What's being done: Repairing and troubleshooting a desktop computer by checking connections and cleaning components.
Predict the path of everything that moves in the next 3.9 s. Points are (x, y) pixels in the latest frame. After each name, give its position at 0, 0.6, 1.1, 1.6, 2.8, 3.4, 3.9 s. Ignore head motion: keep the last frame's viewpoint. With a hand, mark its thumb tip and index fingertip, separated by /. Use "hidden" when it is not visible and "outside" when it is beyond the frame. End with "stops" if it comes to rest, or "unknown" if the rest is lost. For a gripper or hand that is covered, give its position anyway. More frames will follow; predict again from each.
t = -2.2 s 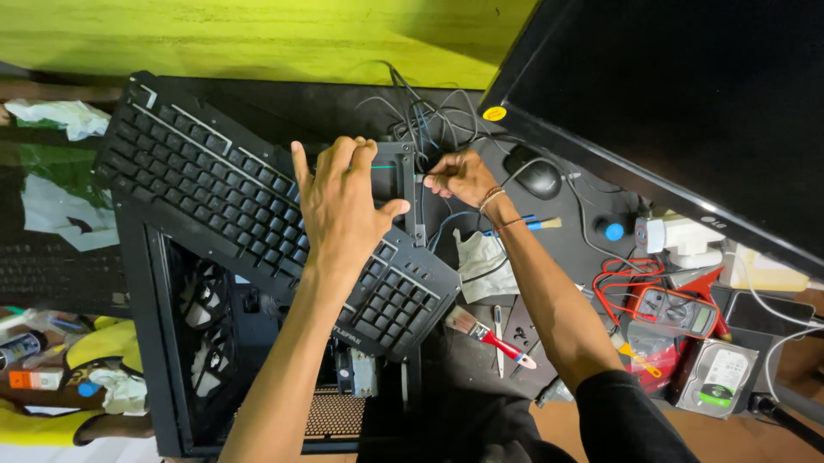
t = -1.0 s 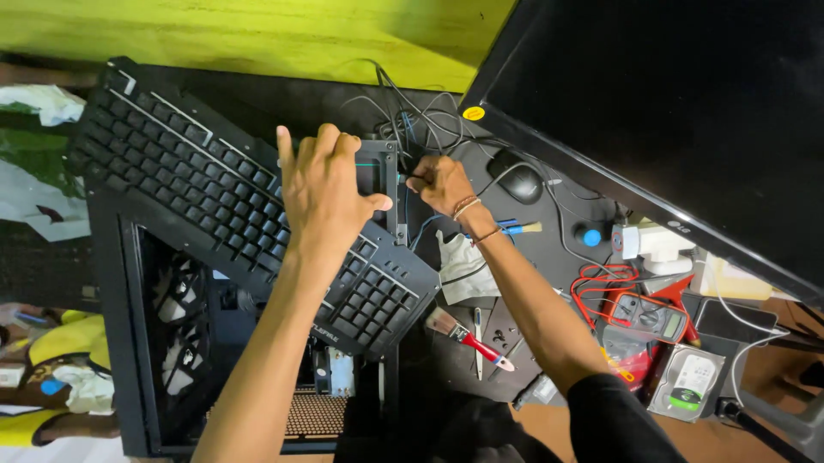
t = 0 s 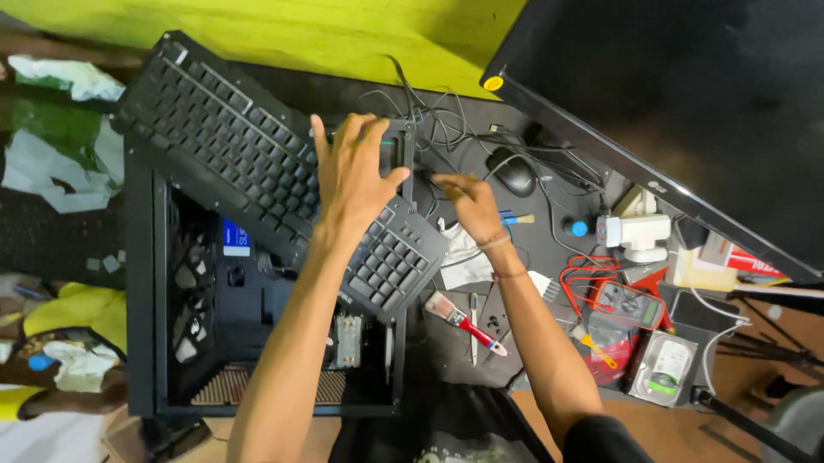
left hand: (405, 178)/(385, 127) (284, 372)/(285, 368) (221, 438)/(214, 418) (256, 405)/(231, 373) (265, 384)/(256, 368) outside outside
right hand: (451, 191)/(433, 178) (397, 341)/(393, 332) outside outside outside outside outside

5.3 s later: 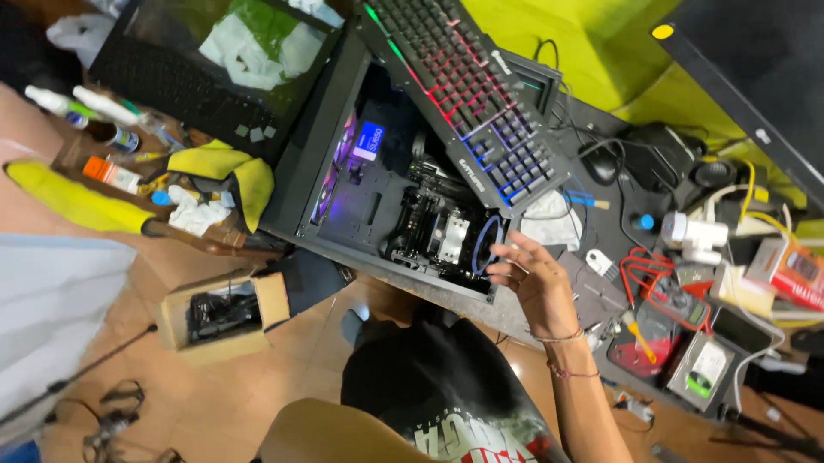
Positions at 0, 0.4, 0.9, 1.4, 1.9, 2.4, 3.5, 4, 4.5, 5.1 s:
left hand: (532, 317)/(553, 295) (357, 268)/(376, 270) (339, 283)/(326, 260) (346, 276)/(323, 253) (354, 285)/(339, 260) (345, 281)/(332, 259) (353, 272)/(335, 257) stops
right hand: (523, 257)/(510, 234) (423, 271)/(426, 294) (332, 322)/(338, 318) (355, 322)/(359, 320) (356, 315)/(358, 316) (373, 313)/(378, 312) (378, 302)/(381, 302) (373, 298)/(374, 300) stops

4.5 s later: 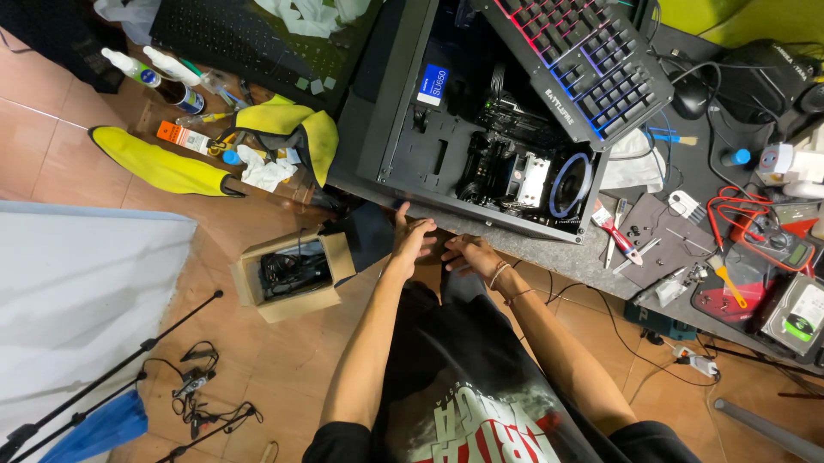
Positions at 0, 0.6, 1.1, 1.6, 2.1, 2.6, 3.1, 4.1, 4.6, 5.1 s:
left hand: (434, 226)/(407, 205) (430, 224)/(406, 205) (430, 226)/(407, 206) (434, 222)/(409, 205) (432, 220)/(406, 204) (429, 220)/(406, 204) (422, 211)/(408, 203) (415, 208)/(407, 202) (411, 207)/(408, 205) (410, 202)/(411, 205)

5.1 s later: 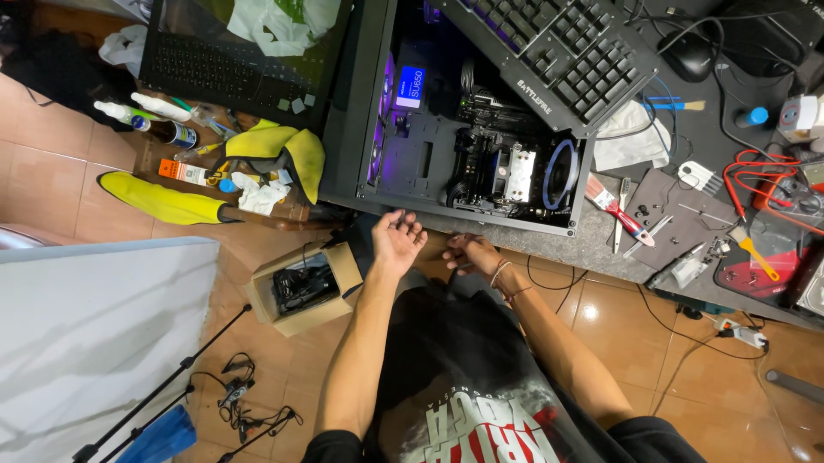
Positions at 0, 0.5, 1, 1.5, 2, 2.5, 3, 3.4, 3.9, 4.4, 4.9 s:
black backlit gaming keyboard: (533, 22) (533, 22) (533, 22) (533, 22) (533, 22) (533, 22) (533, 22) (533, 22) outside outside outside
left hand: (399, 212)/(401, 215) (400, 214)/(400, 216) (398, 217)/(399, 216) (395, 216)/(398, 215) (413, 225)/(422, 224) (458, 245)/(478, 260) (516, 266)/(516, 284) (526, 150)/(531, 130) (538, 40)/(536, 1) outside outside
right hand: (448, 242)/(449, 245) (454, 243)/(453, 246) (458, 247)/(456, 250) (460, 246)/(459, 249) (455, 245)/(451, 249) (437, 230)/(427, 247) (528, 254)/(486, 233) (602, 139)/(588, 123) (554, 85)/(569, 37) (560, 58)/(584, 4) (528, 59)/(553, 3)

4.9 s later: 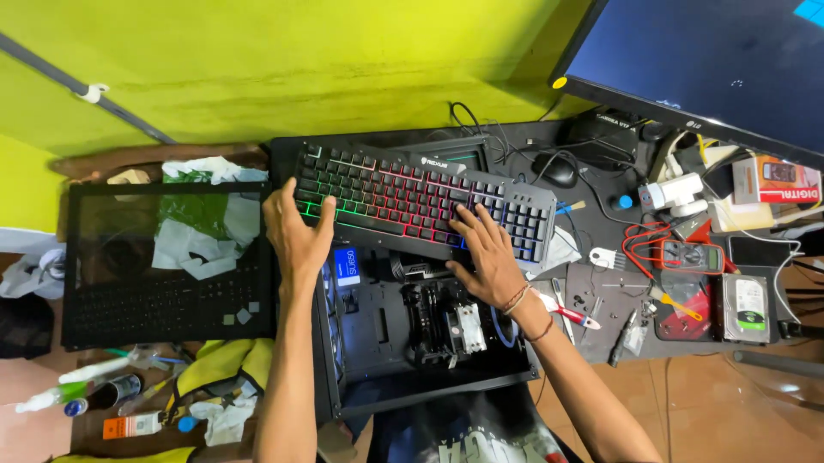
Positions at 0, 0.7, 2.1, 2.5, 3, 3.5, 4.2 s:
black backlit gaming keyboard: (422, 203) (414, 238) stops
left hand: (332, 199)/(292, 175) (326, 259)/(280, 240) (379, 269)/(368, 256) (375, 266)/(364, 254) (373, 277)/(355, 258) (369, 273)/(352, 257) (369, 269)/(355, 255)
right hand: (446, 262)/(449, 221) (445, 257)/(450, 235) (425, 266)/(438, 238) (407, 274)/(422, 242) (412, 265)/(427, 244) (403, 266)/(418, 244) (409, 257)/(423, 232)

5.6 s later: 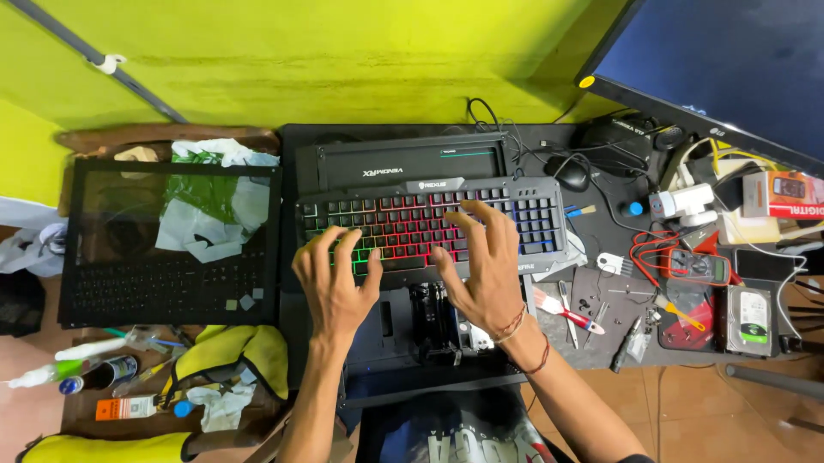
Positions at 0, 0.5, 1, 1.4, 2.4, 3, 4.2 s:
left hand: (376, 252)/(360, 233) (373, 258)/(363, 242) (375, 263)/(370, 243) (372, 268)/(364, 242) (371, 269)/(367, 249) (384, 304)/(370, 276) (489, 431)/(472, 403)
right hand: (434, 248)/(444, 218) (439, 258)/(447, 237) (432, 254)/(447, 229) (426, 264)/(435, 234) (437, 279)/(441, 249) (493, 316)/(501, 286) (552, 405)/(549, 370)

